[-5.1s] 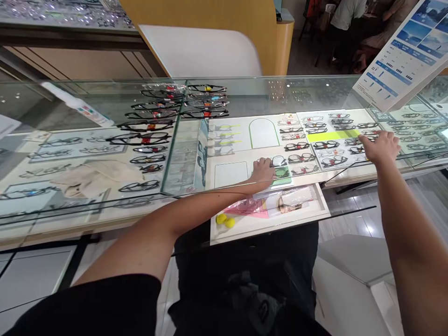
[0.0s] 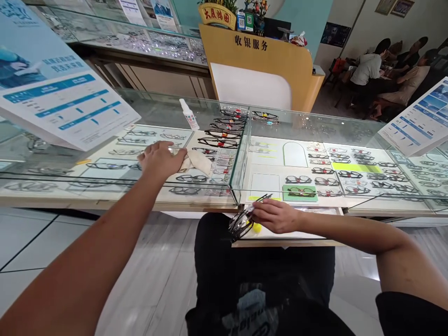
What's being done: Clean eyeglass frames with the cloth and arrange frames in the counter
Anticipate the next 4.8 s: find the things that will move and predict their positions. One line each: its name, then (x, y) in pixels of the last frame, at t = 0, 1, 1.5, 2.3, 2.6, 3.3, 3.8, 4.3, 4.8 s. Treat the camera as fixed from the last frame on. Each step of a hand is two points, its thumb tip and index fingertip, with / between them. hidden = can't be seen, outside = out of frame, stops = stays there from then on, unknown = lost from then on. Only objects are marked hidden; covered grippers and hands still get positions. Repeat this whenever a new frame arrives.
bunch of two dark eyeglass frames with red tags: (244, 220) (286, 160) (293, 167) stops
right hand: (256, 220)/(250, 219) (290, 164)/(287, 164) (298, 168)/(295, 170) (298, 167)/(297, 169) (295, 166)/(294, 165) (285, 175)/(280, 174) (262, 192)/(251, 200) (265, 125)/(264, 124) (266, 123)/(266, 122)

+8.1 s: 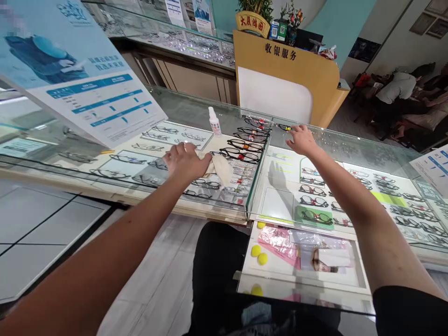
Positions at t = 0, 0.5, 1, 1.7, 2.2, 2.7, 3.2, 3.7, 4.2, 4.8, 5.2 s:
black eyeglass frame with yellow tag: (288, 129) (288, 126) (250, 187) (306, 179) (313, 164) (308, 163) (308, 164) stops
cream cleaning cloth: (220, 168) (220, 168) (220, 168) (220, 168) (220, 168) (220, 168) (220, 168) (220, 168) (217, 165) (209, 158) hidden
left hand: (208, 152)/(194, 147) (208, 152)/(194, 146) (210, 152)/(194, 146) (208, 152)/(192, 147) (207, 152)/(191, 147) (206, 152)/(190, 148) (208, 151)/(191, 147) (209, 145)/(195, 145) (213, 160)/(215, 154) (216, 153)/(220, 151) (239, 153)/(239, 154)
right hand: (286, 139)/(288, 134) (284, 131)/(286, 129) (268, 220)/(248, 190) (300, 192)/(303, 181) (313, 166)/(312, 164) (307, 164)/(306, 167) (304, 167)/(303, 167) (268, 252)/(272, 246) (331, 205)/(330, 199) (333, 194)/(335, 189) (332, 194)/(334, 189)

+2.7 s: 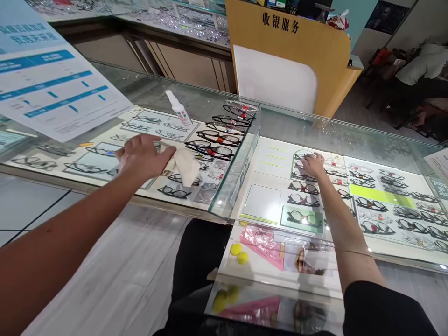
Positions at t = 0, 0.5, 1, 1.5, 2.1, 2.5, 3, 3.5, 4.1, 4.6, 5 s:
bunch of two black eyeglass frames with red and orange tags: (214, 147) (214, 147) (214, 147) (214, 147) (214, 147) (224, 143) (225, 147) (220, 157) (259, 277) (271, 201) (269, 201)
cream cleaning cloth: (184, 163) (184, 163) (184, 163) (185, 160) (175, 151) hidden hidden hidden (161, 150) stops
left hand: (174, 145)/(159, 140) (175, 144)/(160, 139) (173, 136)/(164, 137) (181, 155)/(185, 148) (179, 147)/(188, 144) (214, 146)/(216, 147) (221, 153)/(219, 147) (220, 163)/(216, 155) (251, 285)/(246, 277) (265, 206)/(264, 205) (264, 208)/(260, 207)
right hand: (302, 158)/(302, 161) (297, 161)/(297, 161) (241, 259)/(248, 252) (317, 210)/(318, 202) (323, 197)/(328, 189) (321, 196)/(326, 189) stops

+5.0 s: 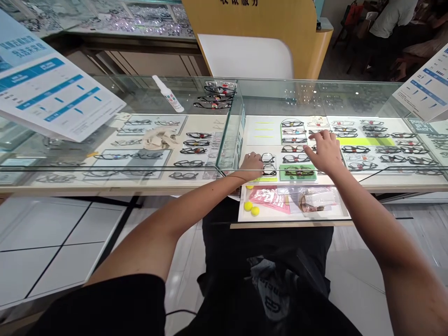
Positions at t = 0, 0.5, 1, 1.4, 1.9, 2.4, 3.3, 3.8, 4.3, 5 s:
black eyeglass frame with red tag: (211, 105) (211, 105) (211, 105) (211, 105) (211, 105) (211, 105) (211, 105) (211, 105) (211, 105) (192, 102)
left hand: (264, 172)/(260, 172) (260, 172)/(259, 174) (261, 171)/(260, 175) (261, 172)/(259, 173) (261, 172)/(262, 166) (264, 169)/(261, 169) (266, 193)/(266, 193) (199, 130)/(198, 134) (125, 136)/(128, 139) (129, 139)/(131, 140)
right hand: (303, 143)/(308, 138) (303, 143)/(307, 137) (303, 144)/(308, 138) (303, 143)/(308, 137) (303, 143)/(308, 137) (304, 144)/(308, 138) (304, 144)/(309, 139) (306, 145)/(309, 139) (234, 118)/(239, 111) (195, 116)/(201, 110)

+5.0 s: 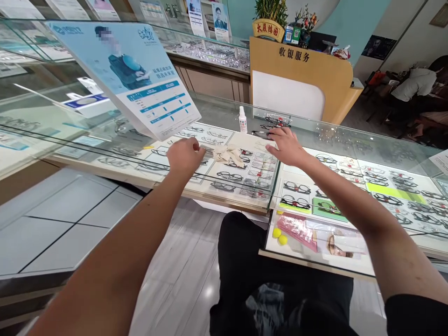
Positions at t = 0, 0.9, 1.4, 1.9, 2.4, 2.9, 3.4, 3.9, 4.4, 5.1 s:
black eyeglass frame with red tag: (266, 134) (295, 186) (294, 177) stops
dark eyeglass frame with red tag: (273, 127) (273, 127) (273, 127) (273, 127) (273, 127) (272, 126) (258, 151) (271, 220) (296, 177) (295, 168)
left hand: (201, 150)/(201, 151) (204, 147)/(199, 149) (200, 145)/(195, 144) (203, 146)/(197, 146) (202, 145)/(198, 146) (200, 145)/(200, 148) (206, 143)/(199, 149) stops
right hand: (266, 145)/(266, 139) (294, 192)/(296, 183) (289, 178)/(290, 180) (278, 192)/(279, 193) (276, 144)/(277, 144) (270, 134)/(272, 132) (269, 170)/(258, 153) (283, 239)/(271, 224) (292, 189)/(295, 180) (289, 171)/(294, 172)

